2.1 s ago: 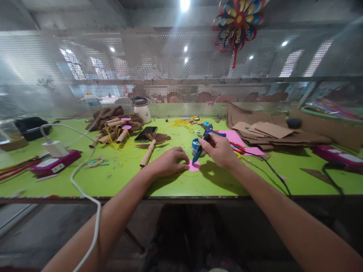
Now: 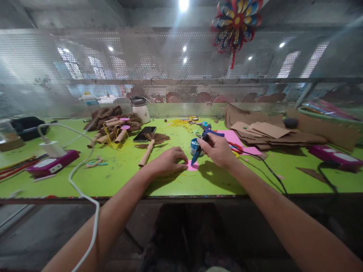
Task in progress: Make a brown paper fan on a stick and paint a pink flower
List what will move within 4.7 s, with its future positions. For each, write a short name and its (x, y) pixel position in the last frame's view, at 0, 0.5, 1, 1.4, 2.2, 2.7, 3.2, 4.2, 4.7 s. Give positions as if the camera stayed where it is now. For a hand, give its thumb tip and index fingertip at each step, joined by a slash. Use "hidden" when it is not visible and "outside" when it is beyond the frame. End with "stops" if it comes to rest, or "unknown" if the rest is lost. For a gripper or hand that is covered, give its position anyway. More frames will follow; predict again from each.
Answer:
blue and black pen: (199, 150) (199, 147) (199, 150) (199, 147) (198, 147) (201, 146) (205, 148) (203, 134) (202, 135)
left hand: (188, 167)/(188, 166) (188, 167)/(188, 166) (188, 168)/(188, 166) (189, 168)/(188, 166) (189, 168)/(188, 164) (190, 168)/(188, 164) (189, 172)/(191, 169) (191, 181)/(191, 176) (192, 182)/(194, 176)
right hand: (198, 140)/(206, 148) (199, 139)/(205, 145) (199, 140)/(206, 147) (200, 138)/(206, 145) (199, 139)/(205, 146) (204, 135)/(209, 143) (204, 136)/(210, 144) (201, 125)/(205, 132) (201, 127)/(206, 134)

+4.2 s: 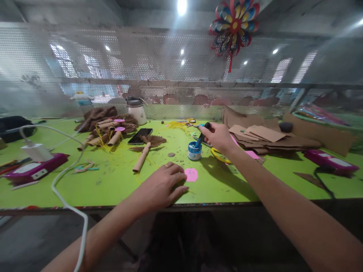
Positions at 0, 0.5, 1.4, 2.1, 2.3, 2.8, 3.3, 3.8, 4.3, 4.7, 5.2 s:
blue and black pen: (201, 138) (201, 139) (202, 159) (201, 158) (201, 160) (200, 157) (207, 156) (201, 159) (202, 156) (206, 156) (209, 154)
right hand: (199, 128)/(203, 135) (199, 131)/(205, 137) (206, 146)/(208, 154) (204, 148)/(210, 156) (203, 148)/(209, 157) (201, 147)/(206, 155) (209, 144)/(212, 152) (202, 150)/(208, 157) (205, 147)/(209, 154) (209, 144)/(212, 153) (213, 141)/(217, 150)

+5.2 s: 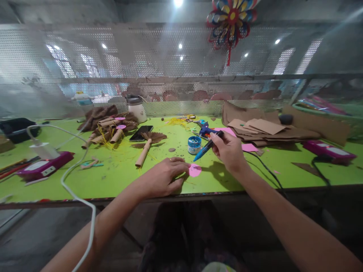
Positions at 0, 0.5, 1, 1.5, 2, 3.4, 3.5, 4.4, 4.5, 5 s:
blue and black pen: (207, 147) (207, 150) (203, 152) (207, 149) (204, 150) (212, 134) (205, 131) (200, 133) (203, 131) (213, 137)
left hand: (184, 179)/(195, 173) (186, 183)/(196, 177) (181, 182)/(196, 177) (179, 182)/(194, 176) (178, 183)/(195, 177) (181, 180)/(192, 178) (179, 181)/(191, 178) stops
right hand: (211, 134)/(214, 144) (209, 137)/(212, 145) (204, 140)/(210, 149) (210, 137)/(213, 146) (206, 139)/(211, 148) (220, 122)/(220, 132) (208, 120)/(211, 129) (199, 126)/(203, 133) (206, 120)/(209, 129) (219, 123)/(222, 133)

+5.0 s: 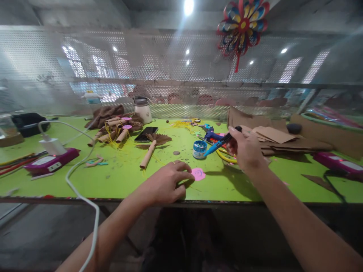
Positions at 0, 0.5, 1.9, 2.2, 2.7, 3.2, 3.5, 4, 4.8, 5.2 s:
blue and black pen: (221, 142) (209, 157) (210, 155) (209, 157) (208, 155) (215, 154) (209, 157) (209, 155) (208, 155) (213, 154)
right hand: (229, 128)/(230, 139) (211, 145)/(215, 154) (212, 143)/(216, 151) (210, 144)/(215, 153) (210, 143)/(214, 151) (217, 141)/(221, 150) (211, 144)/(216, 152) (210, 143)/(214, 151) (210, 143)/(215, 153) (216, 141)/(220, 150)

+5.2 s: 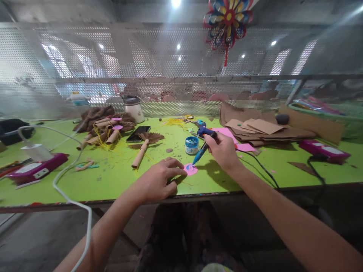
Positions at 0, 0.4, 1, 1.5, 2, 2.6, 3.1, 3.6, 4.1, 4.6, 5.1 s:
blue and black pen: (203, 149) (200, 150) (201, 150) (203, 149) (202, 151) (200, 151) (198, 152) (201, 149) (198, 152) stops
left hand: (171, 183)/(189, 177) (171, 183)/(189, 177) (171, 183)/(189, 177) (177, 180)/(189, 177) (182, 180)/(186, 177) (182, 184)/(187, 181) (182, 184)/(188, 181) (178, 183)/(187, 180) stops
right hand: (205, 136)/(210, 145) (201, 139)/(206, 147) (202, 138)/(207, 146) (204, 135)/(208, 144) (203, 137)/(208, 146) (200, 139)/(206, 148) (198, 140)/(204, 148) (203, 138)/(208, 147) (198, 140)/(205, 150) stops

